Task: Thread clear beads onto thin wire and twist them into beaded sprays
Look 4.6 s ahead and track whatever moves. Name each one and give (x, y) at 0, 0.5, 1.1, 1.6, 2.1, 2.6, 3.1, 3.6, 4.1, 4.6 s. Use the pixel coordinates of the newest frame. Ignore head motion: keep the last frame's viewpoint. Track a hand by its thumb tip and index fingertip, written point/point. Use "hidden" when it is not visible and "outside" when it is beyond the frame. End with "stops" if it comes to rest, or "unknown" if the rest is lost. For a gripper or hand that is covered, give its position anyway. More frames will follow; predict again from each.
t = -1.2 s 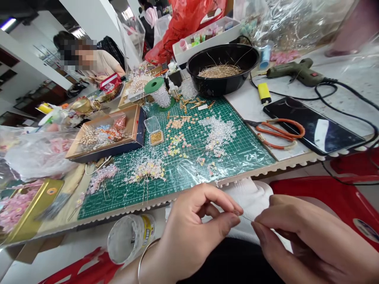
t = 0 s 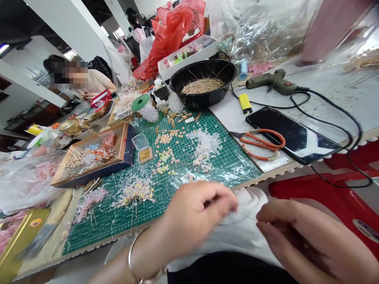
thin wire beaded spray: (255, 220) (259, 202) (249, 251) (245, 277) outside (241, 278) outside (197, 252) (251, 244) (279, 190)
left hand: (235, 196)/(238, 208) (222, 150)/(219, 156) (236, 240)/(226, 241) (225, 270)/(221, 273) (233, 281)/(230, 282) outside/(239, 278) outside (148, 241)/(147, 264) (245, 253)/(247, 269) (221, 144)/(219, 151)
right hand: (259, 222)/(258, 228) (263, 200)/(263, 213) (269, 260)/(260, 277) outside unknown

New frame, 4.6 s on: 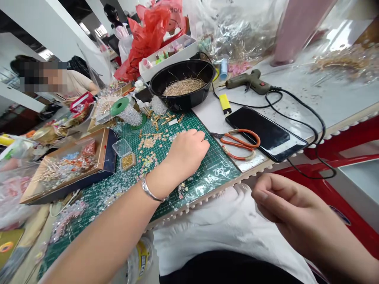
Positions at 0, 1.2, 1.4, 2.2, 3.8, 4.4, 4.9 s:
thin wire beaded spray: (251, 192) outside outside outside outside outside outside
left hand: (201, 147)/(200, 154) outside outside outside outside outside (134, 259)/(127, 276)
right hand: (253, 189)/(262, 206) outside outside outside outside outside outside

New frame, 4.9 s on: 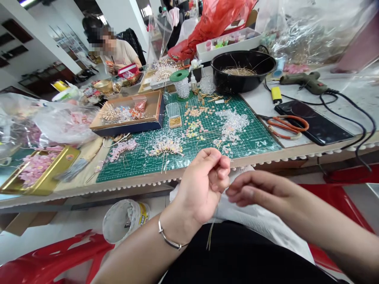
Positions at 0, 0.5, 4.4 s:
thin wire beaded spray: (213, 217) (216, 182) (250, 172)
left hand: (221, 152)/(216, 159) (214, 148)/(212, 156) (221, 115)/(221, 120)
right hand: (239, 189)/(232, 193) (215, 204)/(221, 218) (244, 166)/(258, 178)

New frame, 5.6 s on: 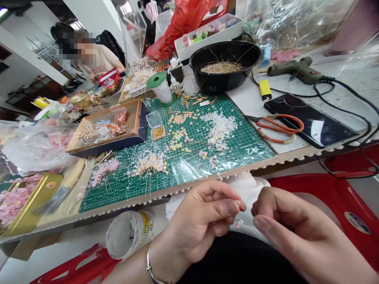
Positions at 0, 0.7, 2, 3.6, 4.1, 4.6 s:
thin wire beaded spray: (242, 222) (251, 213) (253, 210) hidden hidden hidden
left hand: (248, 206)/(236, 202) (253, 214)/(250, 217) (235, 190)/(249, 190) (181, 145)/(183, 149) (179, 145)/(181, 149) (219, 187)/(211, 188)
right hand: (247, 210)/(272, 236) (248, 206)/(243, 222) (262, 188)/(278, 215) unknown

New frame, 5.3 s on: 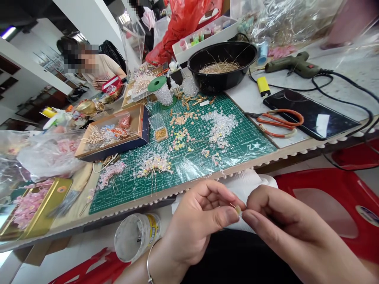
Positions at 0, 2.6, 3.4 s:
thin wire beaded spray: (240, 211) (230, 211) (232, 225)
left hand: (244, 213)/(231, 203) (219, 189)/(218, 198) (231, 215)/(226, 219)
right hand: (241, 209)/(257, 233) (238, 207)/(257, 229) (233, 217)/(257, 243)

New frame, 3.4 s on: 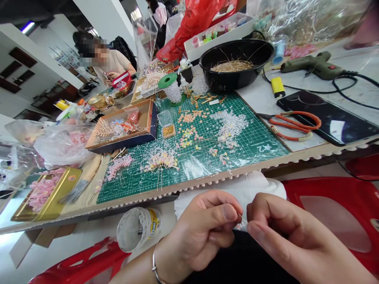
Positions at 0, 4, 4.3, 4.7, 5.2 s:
thin wire beaded spray: (242, 223) (220, 257) (227, 252) (245, 241) (253, 252)
left hand: (242, 213)/(235, 217) (247, 278)/(230, 244) (244, 267)/(242, 253) outside/(250, 235) (264, 276)/(252, 253)

